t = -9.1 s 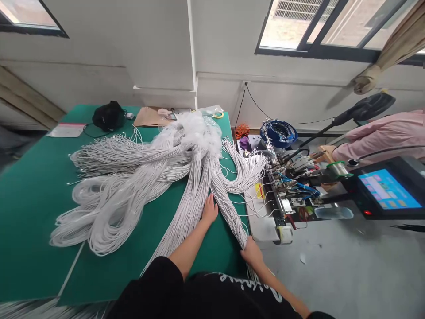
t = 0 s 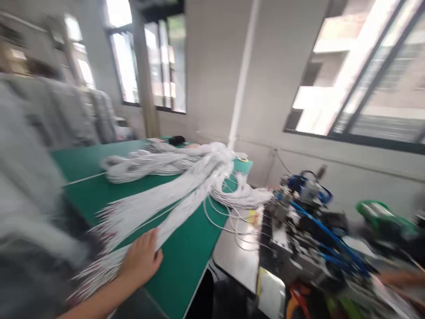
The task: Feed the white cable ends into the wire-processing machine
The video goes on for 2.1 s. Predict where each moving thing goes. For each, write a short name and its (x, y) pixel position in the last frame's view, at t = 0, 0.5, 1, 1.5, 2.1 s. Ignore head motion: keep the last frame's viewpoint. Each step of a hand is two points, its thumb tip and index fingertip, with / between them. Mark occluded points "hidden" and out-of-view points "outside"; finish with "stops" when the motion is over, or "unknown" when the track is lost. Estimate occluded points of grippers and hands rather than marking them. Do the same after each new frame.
left hand: (159, 248)/(159, 230) outside outside outside outside

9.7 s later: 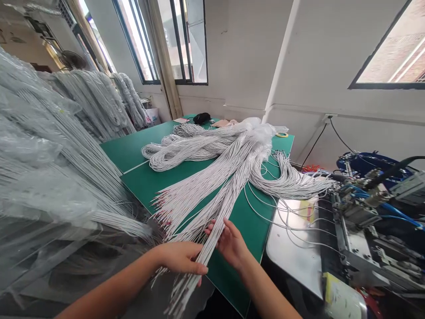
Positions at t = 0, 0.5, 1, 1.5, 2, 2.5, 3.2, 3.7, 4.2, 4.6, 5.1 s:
small bunch of white cables: (222, 217) (299, 215) (294, 230) (281, 222) stops
single white cable: hidden hidden hidden hidden outside (411, 274) (409, 274) (397, 266) (405, 266) (391, 251) (391, 251)
left hand: (210, 266)/(207, 261) (213, 246)/(233, 243) (213, 219)/(221, 208) (319, 282)/(328, 281) (328, 280)/(343, 284) (326, 275)/(324, 277) (320, 265)/(329, 271) (312, 259)/(324, 264) (312, 260)/(324, 265) (310, 260)/(326, 265) (320, 264)/(332, 272)
right hand: (223, 218)/(214, 223) (338, 266)/(324, 256) (331, 297)/(319, 295) (340, 311)/(329, 316) outside/(380, 318) (394, 305)/(382, 301) (366, 284)/(359, 284) (356, 279)/(356, 291) (355, 278)/(357, 292) (369, 290)/(361, 297) (356, 311)/(352, 314)

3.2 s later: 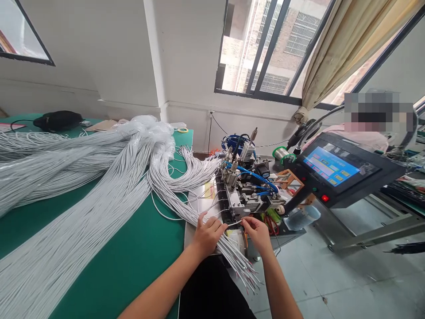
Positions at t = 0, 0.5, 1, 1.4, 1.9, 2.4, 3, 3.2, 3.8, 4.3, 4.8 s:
single white cable: (231, 223) (230, 217) (233, 214) (227, 208) stops
single white cable: hidden hidden hidden hidden (234, 237) (231, 225) (230, 222) (230, 221) (223, 209) stops
single white cable: hidden hidden hidden hidden hidden hidden hidden hidden (237, 235) (238, 239) (238, 226)
left hand: (220, 228)/(226, 227) (216, 226)/(223, 224) (216, 227)/(223, 224) (216, 228)/(224, 224) (220, 227)/(227, 226) (221, 227)/(225, 227) (222, 226)/(228, 224) (220, 225)/(228, 223) (218, 227)/(226, 223) (217, 228)/(225, 222) (223, 233)/(234, 229)
right hand: (241, 220)/(240, 221) (239, 219)/(241, 226) (238, 219)/(241, 226) (244, 221)/(243, 228) (240, 242)/(240, 245) (240, 220)/(240, 224) (239, 220)/(241, 226) (239, 219)/(242, 226) (250, 233)/(250, 243) (251, 246)/(250, 251) (251, 226)/(248, 225)

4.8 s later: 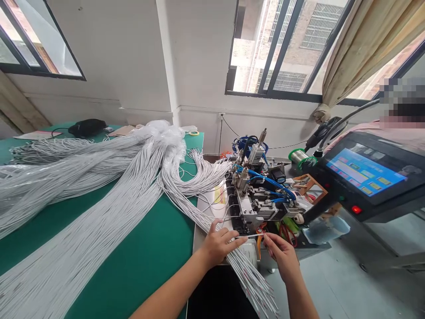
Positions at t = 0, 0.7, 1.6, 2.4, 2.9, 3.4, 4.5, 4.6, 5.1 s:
single white cable: (250, 236) (242, 233) (241, 231) (235, 217) (235, 217) (235, 217) hidden hidden hidden
single white cable: hidden hidden hidden (247, 257) (246, 237) (245, 238) (242, 232) stops
left hand: (234, 242)/(246, 238) (231, 237)/(237, 234) (227, 235)/(235, 231) (227, 234)/(235, 228) (233, 238)/(237, 238) (232, 238)/(235, 239) (230, 235)/(237, 233) stops
right hand: (265, 237)/(261, 235) (252, 232)/(253, 236) (251, 228)/(254, 237) (258, 265)/(257, 271) (257, 234)/(258, 240) (257, 235)/(257, 240) (252, 229)/(254, 235) stops

